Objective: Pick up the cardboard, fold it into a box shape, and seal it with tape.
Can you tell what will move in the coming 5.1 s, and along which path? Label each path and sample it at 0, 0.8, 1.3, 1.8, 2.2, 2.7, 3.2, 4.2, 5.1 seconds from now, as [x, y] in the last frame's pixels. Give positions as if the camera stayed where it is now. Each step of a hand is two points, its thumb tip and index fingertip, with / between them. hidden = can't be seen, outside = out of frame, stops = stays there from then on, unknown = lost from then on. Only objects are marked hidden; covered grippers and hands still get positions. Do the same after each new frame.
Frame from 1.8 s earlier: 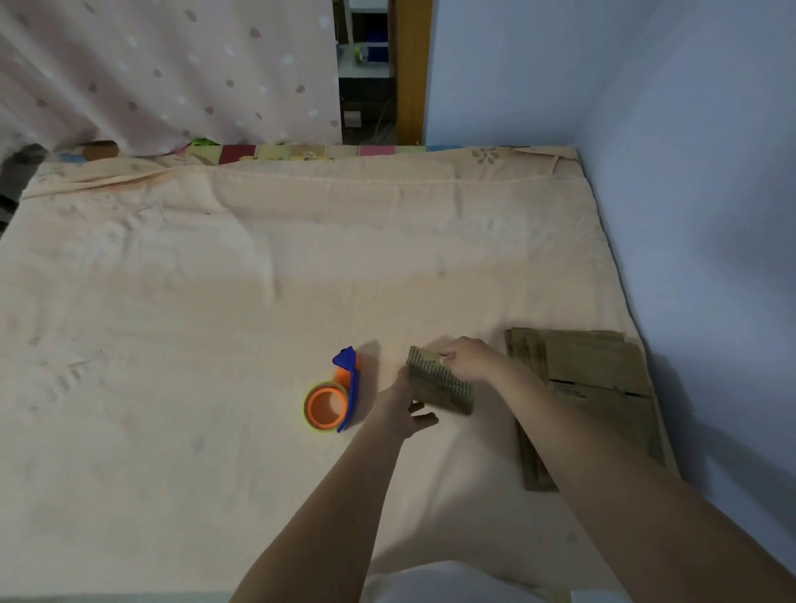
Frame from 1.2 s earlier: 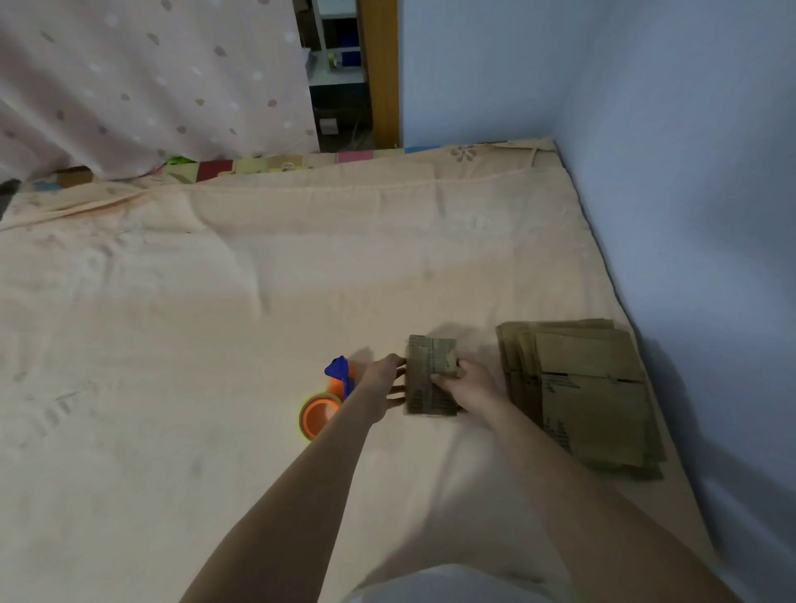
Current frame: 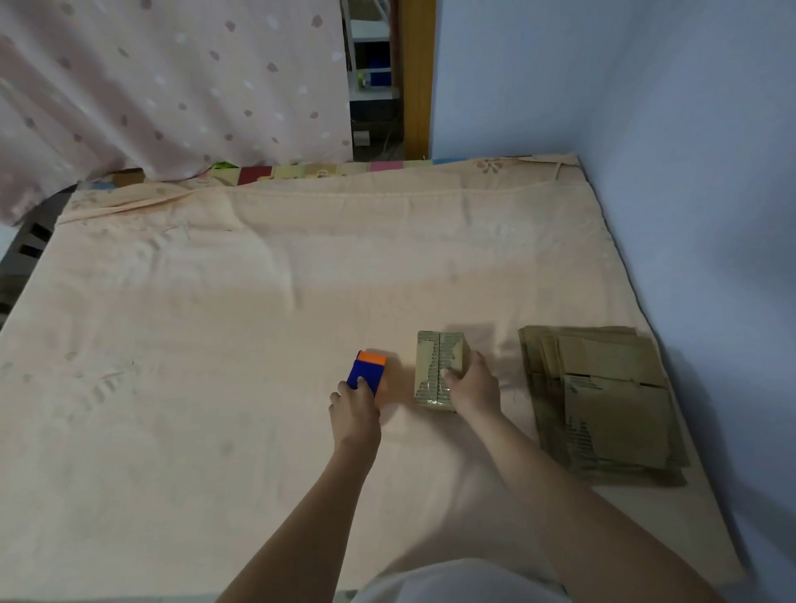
blue and orange tape dispenser: [363, 379] [366, 368] [376, 376] [407, 397] [402, 393] [361, 388] [371, 394] [379, 393] [387, 396]
left hand: [366, 402]/[356, 380] [353, 402]/[355, 364] [354, 404]/[368, 357] [374, 420]/[393, 380] [359, 414]/[389, 380] [324, 400]/[354, 372] [334, 405]/[363, 385] [344, 401]/[374, 381] [351, 398]/[380, 382]
right hand: [444, 368]/[467, 356] [442, 343]/[444, 347] [427, 367]/[418, 362] [458, 393]/[446, 382] [460, 389]/[455, 384] [470, 390]/[464, 397] [468, 393]/[465, 405] [473, 396]/[472, 405] [480, 402]/[491, 405]

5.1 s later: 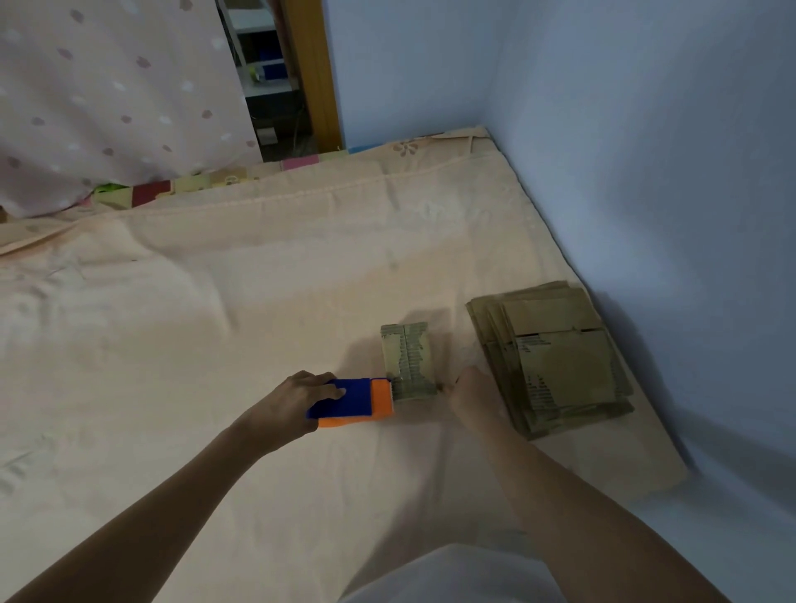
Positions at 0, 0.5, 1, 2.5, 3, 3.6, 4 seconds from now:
blue and orange tape dispenser: [352, 400] [354, 399] [357, 398] [340, 395] [340, 398] [308, 372] [318, 398]
left hand: [315, 412]/[342, 388] [322, 413]/[348, 385] [324, 413]/[352, 386] [303, 412]/[335, 383] [323, 403]/[348, 384] [305, 424]/[317, 398] [365, 392]/[362, 387]
right hand: [445, 382]/[456, 383] [412, 381]/[430, 372] [408, 380]/[404, 330] [407, 382]/[402, 333] [400, 383]/[402, 333] stops

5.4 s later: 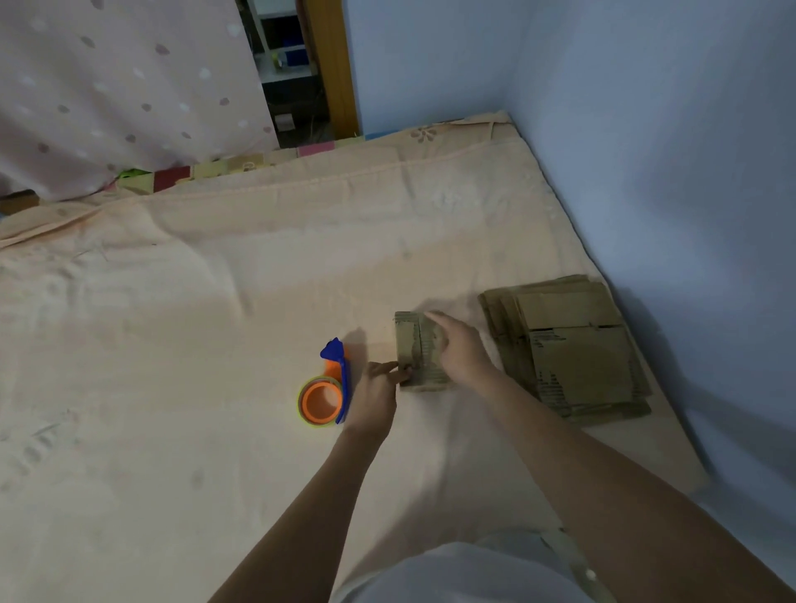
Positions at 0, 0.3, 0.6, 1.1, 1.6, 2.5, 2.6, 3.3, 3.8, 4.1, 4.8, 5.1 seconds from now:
left hand: [386, 388]/[408, 370] [392, 390]/[408, 370] [396, 391]/[407, 375] [398, 392]/[405, 375] [400, 393]/[408, 374] [401, 396]/[403, 377] [400, 396]/[402, 377] [407, 366]/[406, 358] [406, 364]/[408, 303] [409, 364]/[409, 305] [385, 360]/[372, 361] [401, 353]/[408, 353]
right hand: [445, 344]/[430, 313] [459, 383]/[443, 342] [453, 384]/[442, 339] [448, 388]/[443, 338] [453, 385]/[444, 338] [441, 387]/[443, 340] [439, 383]/[443, 338] [418, 366]/[435, 343] [444, 374]/[458, 357] [422, 402]/[413, 395] [446, 345]/[443, 343] [443, 360]/[444, 356]

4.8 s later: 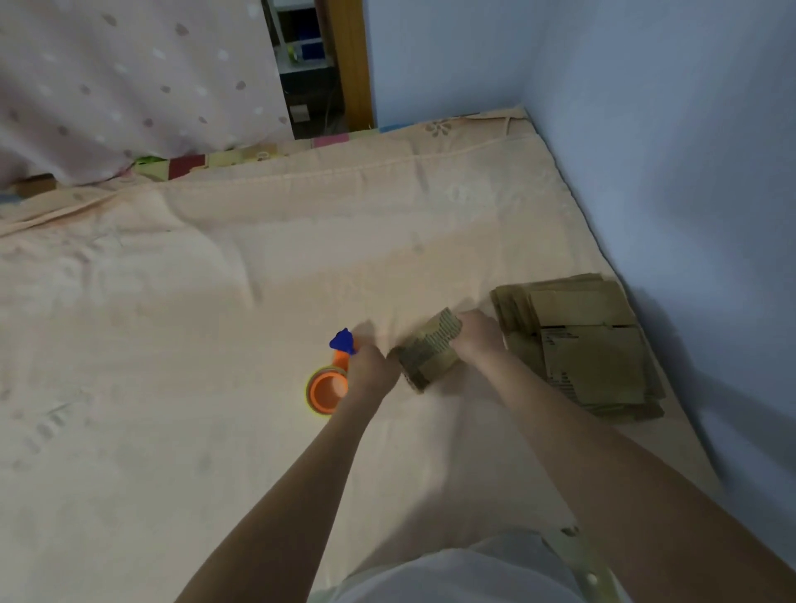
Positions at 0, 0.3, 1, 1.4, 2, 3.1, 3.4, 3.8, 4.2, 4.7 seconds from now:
blue and orange tape dispenser: [333, 375] [333, 375] [332, 374] [346, 364] [341, 364] [384, 356] [386, 354] [387, 364] [381, 371] [344, 386]
left hand: [394, 352]/[381, 353] [411, 345]/[417, 346] [357, 363]/[346, 364] [331, 388]/[333, 379] [338, 392]/[338, 363] [356, 387]/[361, 358] [355, 385]/[361, 356] [357, 396]/[364, 369] [344, 408]/[357, 378] [308, 415]/[324, 388]
right hand: [456, 339]/[453, 337] [453, 354]/[454, 350] [426, 347]/[429, 334] [440, 329]/[458, 311] [427, 360]/[441, 318] [443, 331]/[434, 328] [433, 342]/[426, 344] [435, 349]/[431, 354] [434, 360]/[433, 365] [459, 359]/[457, 371]

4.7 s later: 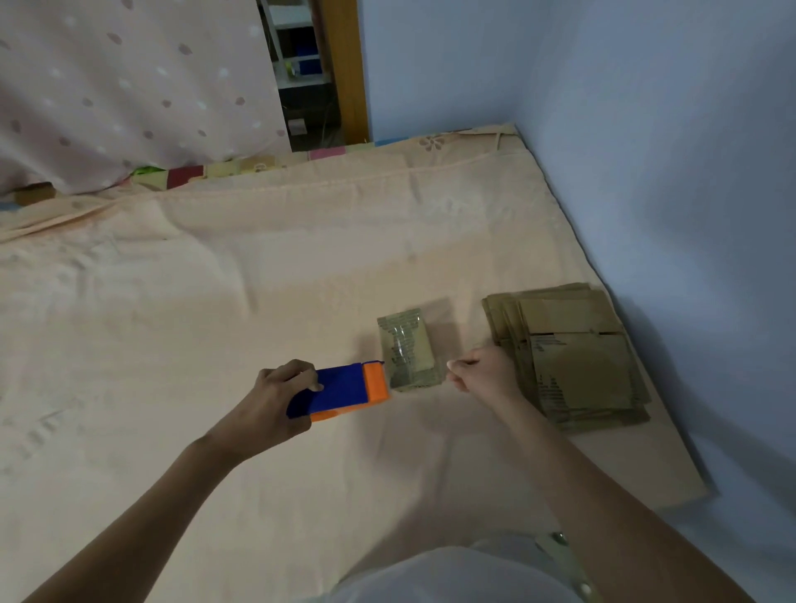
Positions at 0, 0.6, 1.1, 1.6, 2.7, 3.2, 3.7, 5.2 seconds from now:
blue and orange tape dispenser: [338, 390] [338, 394] [354, 392] [356, 392] [338, 397] [307, 386] [321, 372] [322, 377]
left hand: [302, 419]/[318, 392] [304, 420]/[317, 396] [324, 413]/[336, 396] [324, 412]/[340, 398] [307, 420]/[330, 392] [327, 389]/[330, 386] [329, 424]/[338, 397] [391, 379]/[391, 355]
right hand: [451, 365]/[449, 376] [446, 367]/[444, 380] [449, 371]/[450, 383] [417, 369]/[435, 377] [412, 379]/[442, 365] [412, 379]/[444, 362] [411, 376]/[442, 365] [438, 381]/[433, 340]

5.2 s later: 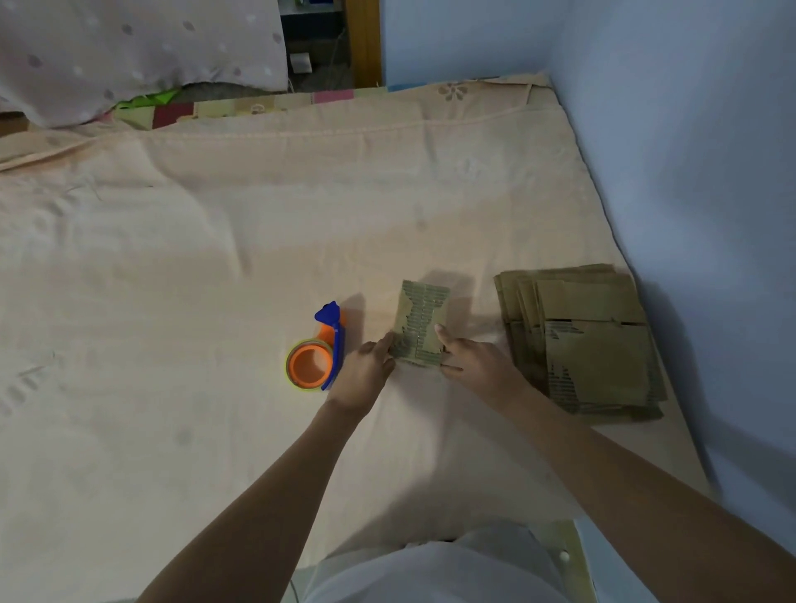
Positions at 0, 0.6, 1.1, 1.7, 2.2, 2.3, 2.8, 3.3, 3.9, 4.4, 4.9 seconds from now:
small brown cardboard box: [420, 323] [422, 325] [419, 325] [420, 324] [419, 325] [420, 325] [414, 326] [414, 308] [425, 385] [436, 386] [434, 381]
left hand: [391, 359]/[392, 332] [374, 363]/[394, 347] [409, 363]/[392, 352] [415, 361]/[393, 352] [423, 362]/[397, 354] [416, 358]/[396, 357] [392, 315]/[396, 330] [369, 295]/[381, 309] [425, 387]/[399, 375] [391, 365]/[386, 348] [422, 378]/[390, 366]
right hand: [441, 364]/[439, 319] [444, 375]/[442, 323] [433, 365]/[440, 318] [431, 363]/[440, 318] [432, 363]/[439, 316] [443, 364]/[438, 318] [445, 324]/[456, 317] [466, 290]/[449, 301] [423, 371]/[435, 367] [460, 366]/[457, 370] [436, 394]/[462, 382]

